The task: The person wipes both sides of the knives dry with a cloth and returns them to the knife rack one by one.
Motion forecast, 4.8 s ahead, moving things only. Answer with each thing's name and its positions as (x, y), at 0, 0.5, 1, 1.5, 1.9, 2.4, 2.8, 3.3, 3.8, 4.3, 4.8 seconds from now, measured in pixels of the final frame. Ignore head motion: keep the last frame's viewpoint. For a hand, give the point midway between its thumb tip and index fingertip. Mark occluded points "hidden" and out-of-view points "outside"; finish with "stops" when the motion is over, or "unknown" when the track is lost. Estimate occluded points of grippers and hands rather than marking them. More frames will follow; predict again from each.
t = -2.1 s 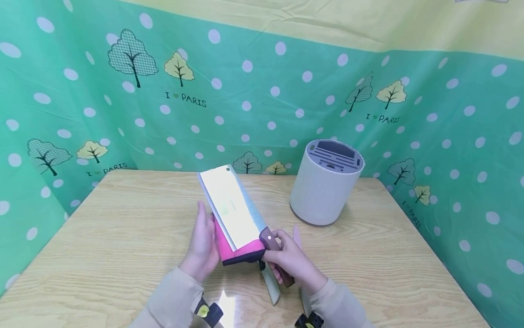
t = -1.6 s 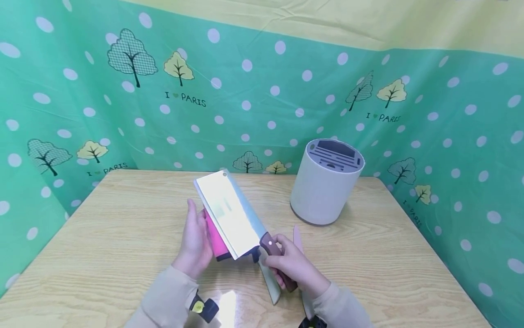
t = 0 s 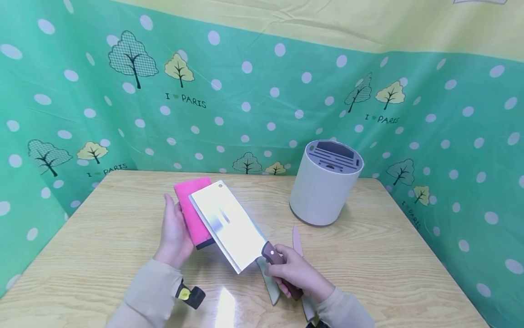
cleaver with brown wooden handle: (241, 236) (242, 234) (244, 229) (248, 225) (249, 221) (250, 219) (250, 219) (249, 219) (253, 210) (259, 201) (257, 195)
pink cloth with black trim: (192, 214) (197, 217) (209, 227) (218, 231) (223, 234) (227, 239) (225, 240) (223, 238) (224, 233) (228, 227) (224, 222)
left hand: (175, 191) (181, 191) (191, 194) (201, 198) (207, 200) (224, 214) (222, 212) (212, 201) (210, 201) (214, 204) (204, 203)
right hand: (262, 271) (262, 269) (262, 262) (261, 258) (262, 255) (261, 252) (262, 250) (262, 250) (268, 236) (273, 228) (266, 224)

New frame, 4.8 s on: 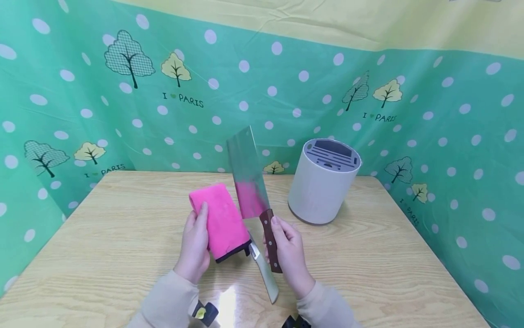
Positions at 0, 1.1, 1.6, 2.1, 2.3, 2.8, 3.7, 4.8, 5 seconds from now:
cleaver with brown wooden handle: (255, 194) (254, 184) (255, 184) (262, 187) (266, 187) (273, 182) (272, 180) (260, 183) (261, 183)
pink cloth with black trim: (222, 221) (251, 228) (253, 228) (260, 233) (264, 237) (269, 252) (269, 259) (260, 238) (260, 241)
left hand: (202, 202) (249, 218) (252, 225) (259, 236) (263, 242) (271, 252) (266, 250) (252, 223) (254, 225)
right hand: (265, 223) (260, 218) (263, 215) (273, 219) (276, 211) (284, 203) (286, 201) (274, 217) (276, 215)

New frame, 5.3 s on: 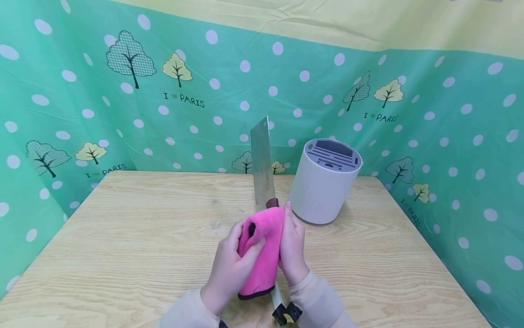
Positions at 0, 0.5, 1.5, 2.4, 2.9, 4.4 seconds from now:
cleaver with brown wooden handle: (264, 184) (267, 184) (272, 186) (268, 193) (266, 193) (261, 196)
pink cloth with black trim: (264, 251) (265, 260) (248, 246) (233, 234) (230, 235) (241, 231)
left hand: (259, 232) (261, 243) (237, 227) (218, 217) (215, 218) (232, 216)
right hand: (277, 210) (280, 202) (274, 205) (267, 214) (266, 216) (255, 226)

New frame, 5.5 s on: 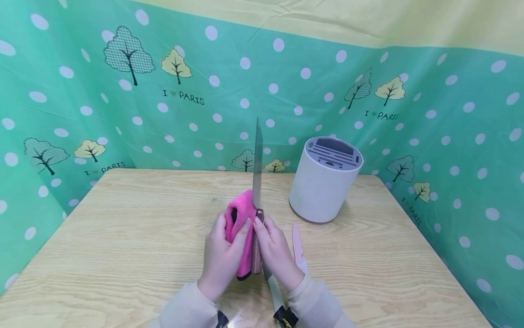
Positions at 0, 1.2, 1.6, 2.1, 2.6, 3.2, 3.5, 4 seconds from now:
cleaver with brown wooden handle: (257, 190) (271, 184) (276, 184) (278, 183) (273, 183) (264, 190) (265, 188) (272, 184)
pink cloth with black trim: (242, 228) (256, 248) (259, 257) (260, 258) (258, 250) (250, 240) (252, 242) (258, 251)
left hand: (241, 220) (251, 234) (254, 238) (255, 237) (251, 227) (244, 219) (245, 221) (250, 229)
right hand: (250, 213) (266, 204) (270, 211) (271, 207) (267, 208) (259, 213) (261, 212) (268, 210)

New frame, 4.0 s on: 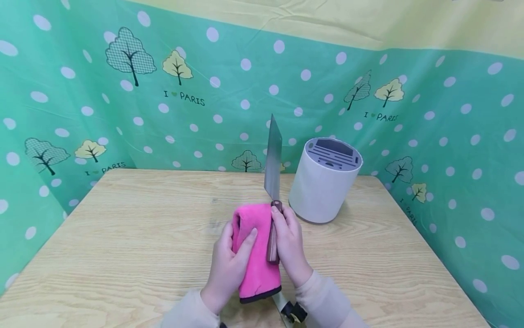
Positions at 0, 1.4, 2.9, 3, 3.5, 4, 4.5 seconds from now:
cleaver with brown wooden handle: (273, 184) (279, 171) (302, 139) (307, 135) (339, 119) (369, 122) (392, 117)
pink cloth with black trim: (258, 251) (258, 270) (240, 250) (237, 251) (226, 254) (221, 257) (219, 257)
left hand: (251, 229) (255, 244) (235, 223) (232, 224) (221, 229) (216, 231) (214, 232)
right hand: (268, 210) (278, 194) (329, 163) (336, 159) (374, 131) (408, 107) (432, 89)

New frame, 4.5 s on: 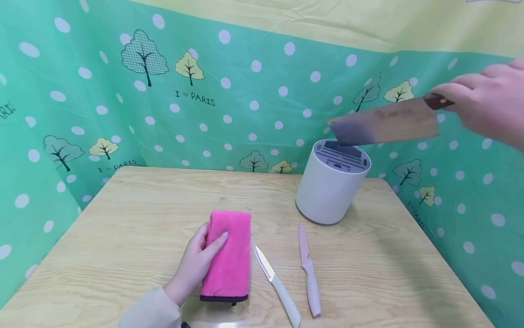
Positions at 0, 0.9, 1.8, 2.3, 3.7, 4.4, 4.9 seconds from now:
cleaver with brown wooden handle: (402, 120) (389, 118) (361, 127) (335, 141) hidden (338, 135) (338, 135)
pink cloth with black trim: (228, 255) (229, 257) (229, 257) (227, 257) (222, 256) (218, 252) (209, 249)
left hand: (224, 231) (224, 233) (223, 234) (221, 233) (216, 232) (213, 228) (202, 225)
right hand: (444, 93) (423, 83) (373, 112) (346, 141) (320, 135) (300, 184) (286, 238)

